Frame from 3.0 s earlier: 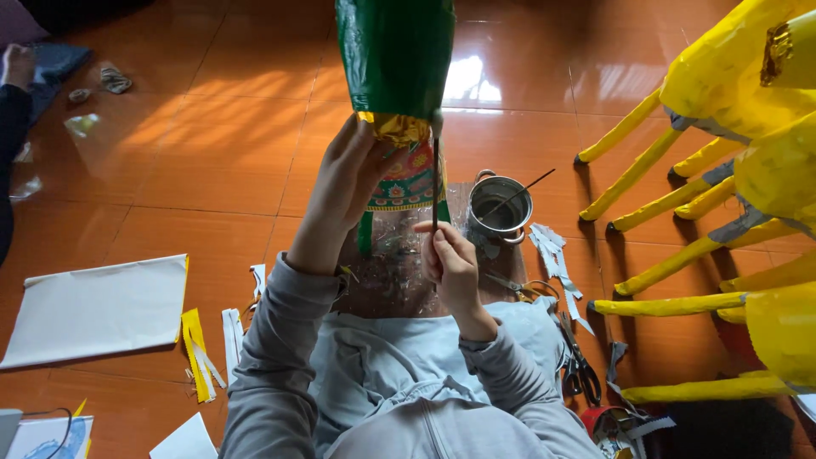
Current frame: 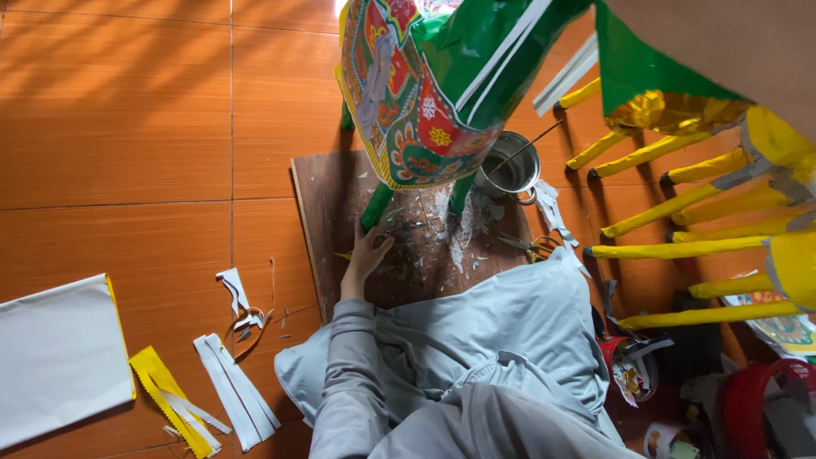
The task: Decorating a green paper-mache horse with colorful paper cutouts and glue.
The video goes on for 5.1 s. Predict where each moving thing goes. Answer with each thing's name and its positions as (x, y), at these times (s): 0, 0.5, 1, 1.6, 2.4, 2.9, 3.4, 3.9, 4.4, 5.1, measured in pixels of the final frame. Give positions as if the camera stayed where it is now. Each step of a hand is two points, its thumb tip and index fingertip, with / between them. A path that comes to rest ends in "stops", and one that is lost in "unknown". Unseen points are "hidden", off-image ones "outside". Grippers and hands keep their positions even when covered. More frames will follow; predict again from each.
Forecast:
purple zigzag-edged paper strip: (565, 233) (565, 233) (565, 233) (551, 231) (623, 229) (578, 271) (435, 273) (403, 307) (530, 281) (639, 174)
curled purple and white paper strip: hidden hidden hidden hidden (592, 253) (599, 254) (512, 237) (476, 238) (567, 224) (567, 224)
left hand: (393, 238)/(382, 220) (395, 265)/(388, 248) (406, 327)/(404, 313) (467, 329)/(460, 312) (481, 321)/(477, 306) (509, 312)/(513, 296) (355, 294)/(351, 293) (361, 308)/(360, 303) (503, 280)/(503, 272) (301, 185)/(295, 180)

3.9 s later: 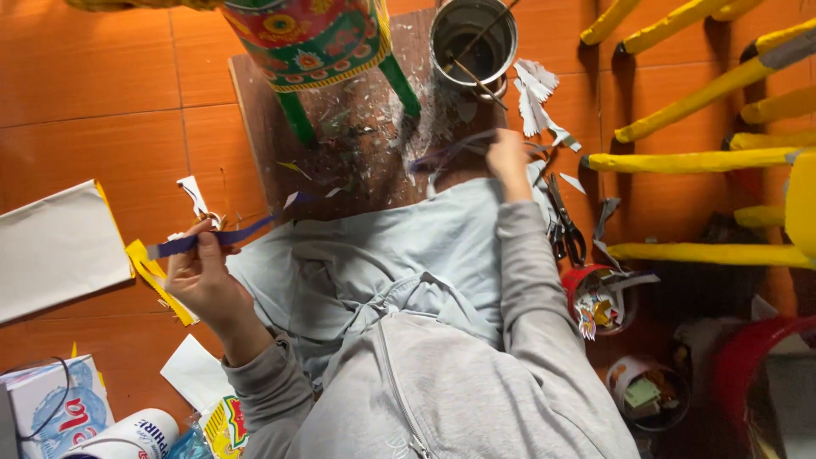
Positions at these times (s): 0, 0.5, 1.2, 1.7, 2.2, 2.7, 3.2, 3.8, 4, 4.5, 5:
purple zigzag-edged paper strip: (236, 235) (358, 217) (231, 75) outside outside outside outside outside outside outside outside
curled purple and white paper strip: (462, 145) (590, 125) stops
left hand: (204, 230)/(207, 225) (358, 212)/(363, 203) outside outside outside outside outside outside outside outside outside
right hand: (499, 144)/(497, 141) (407, 217)/(396, 174) (697, 43)/(726, 20) outside outside outside outside outside outside outside outside

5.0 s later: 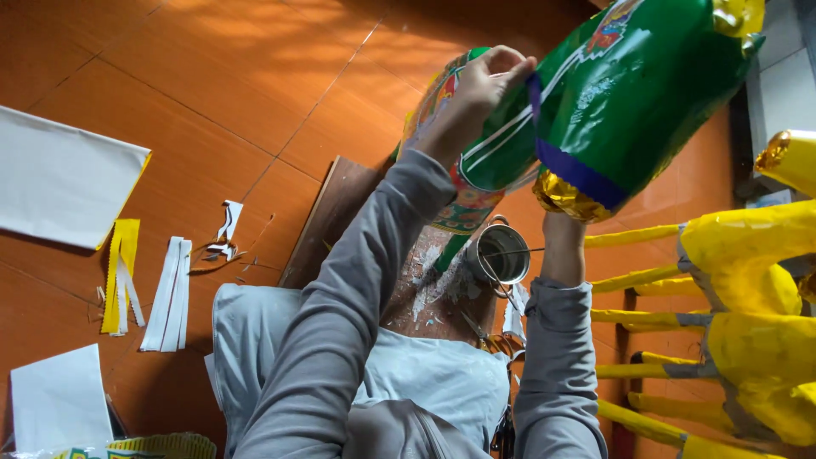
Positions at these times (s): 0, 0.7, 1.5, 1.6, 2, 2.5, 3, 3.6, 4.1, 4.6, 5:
purple zigzag-edged paper strip: (580, 176) (588, 170) (620, 158) (600, 151) (594, 155) (579, 163) stops
white paper fringe tassel: hidden hidden hidden hidden hidden hidden hidden (174, 268) (179, 273) (169, 281) (287, 284)
left hand: (530, 62)/(526, 67) (516, 81)/(511, 86) (465, 102)/(472, 117) (462, 111)/(466, 123) (460, 86)/(482, 105) (334, 130)/(350, 116) (86, 362)/(79, 365) (179, 265)/(171, 261) (173, 263)/(168, 261) (168, 262)/(166, 260) (310, 307)/(314, 297)
right hand: (572, 176)/(584, 158) (572, 170)/(579, 157) (575, 151)/(571, 108) (558, 148)/(552, 111) (548, 144)/(525, 116) (501, 227)/(498, 212) (356, 378)/(359, 395) (273, 435)/(285, 456) (283, 432)/(296, 451) (283, 427)/(295, 447) (324, 324)/(324, 302)

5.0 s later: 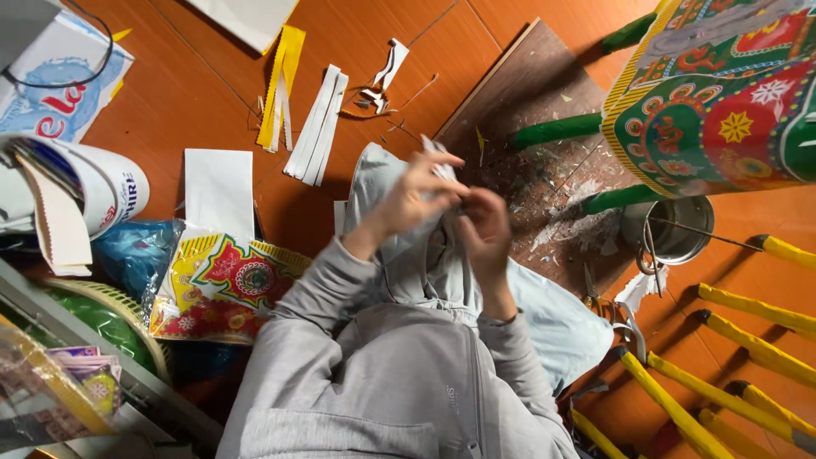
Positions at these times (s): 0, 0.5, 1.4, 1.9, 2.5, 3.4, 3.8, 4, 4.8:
white paper fringe tassel: (440, 163) (550, 256) (556, 271) (538, 276) (569, 273) (615, 248) (633, 238) (618, 253) (569, 257)
white paper fringe tassel: hidden hidden (335, 103) (328, 109) (408, 128) (410, 134) (414, 139) (429, 136) (522, 239)
left hand: (453, 198)/(461, 190) (394, 128)/(392, 115) (343, 80)/(337, 82) (331, 89)/(327, 79) (432, 149)/(433, 145) (428, 157)/(430, 151) (432, 153)/(434, 143) (450, 148)/(451, 145) (538, 251)/(548, 234)
right hand: (457, 220)/(466, 198) (548, 258)/(549, 249) (557, 272)/(560, 264) (544, 278)/(547, 269) (578, 278)/(583, 273) (635, 217)/(631, 216) (647, 240)/(653, 233) (648, 268)/(657, 255) (593, 274)/(603, 265)

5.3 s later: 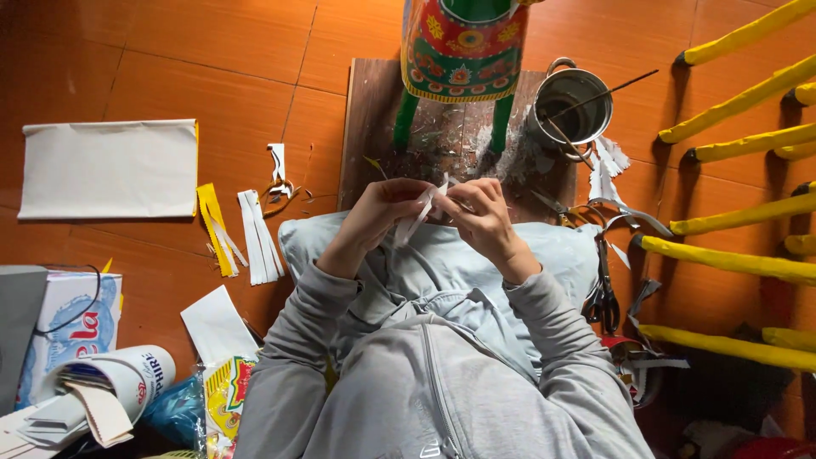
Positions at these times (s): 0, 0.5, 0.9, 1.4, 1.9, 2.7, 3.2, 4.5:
white paper fringe tassel: (433, 198) (438, 197) (445, 185) (552, 116) (548, 39) (531, 21) (507, 13) (519, 80)
white paper fringe tassel: (409, 224) (418, 226) (417, 216) (410, 69) outside (434, 52) (428, 33) (479, 117)
left hand: (423, 205)/(432, 191) (422, 206)/(431, 194) (425, 201)/(436, 189) (416, 61)/(416, 23) outside outside outside (371, 35)/outside
right hand: (452, 211)/(434, 194) (458, 201)/(445, 190) (456, 198)/(439, 187) (579, 78)/(575, 64) outside outside outside (546, 17)/(526, 1)

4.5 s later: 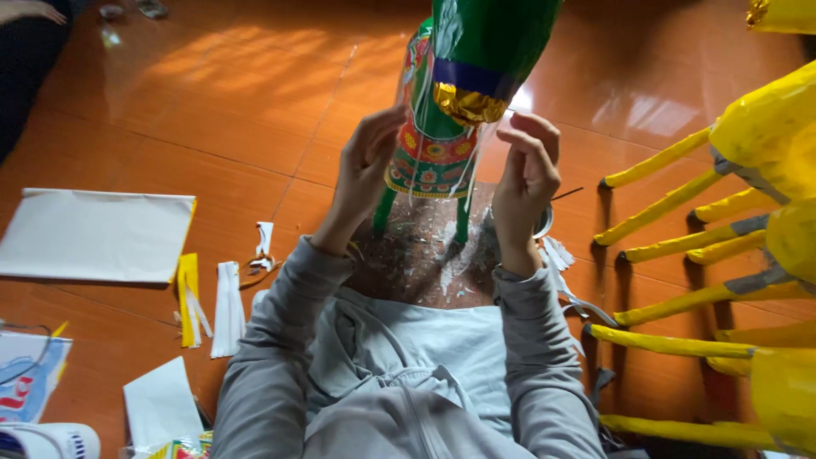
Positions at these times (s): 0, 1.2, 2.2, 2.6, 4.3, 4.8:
white feather-shaped paper cutout: (557, 258) (557, 258) (561, 288) (583, 276) (559, 84) (557, 89)
left hand: (392, 141)/(398, 115) (392, 333)/(395, 334) (352, 316)/(349, 319) (369, 309)/(366, 308) (561, 111)/(527, 25) (557, 120)/(533, 38)
right hand: (511, 139)/(499, 128) (576, 370)/(575, 374) (569, 286)/(575, 285) (577, 285)/(574, 287) unknown

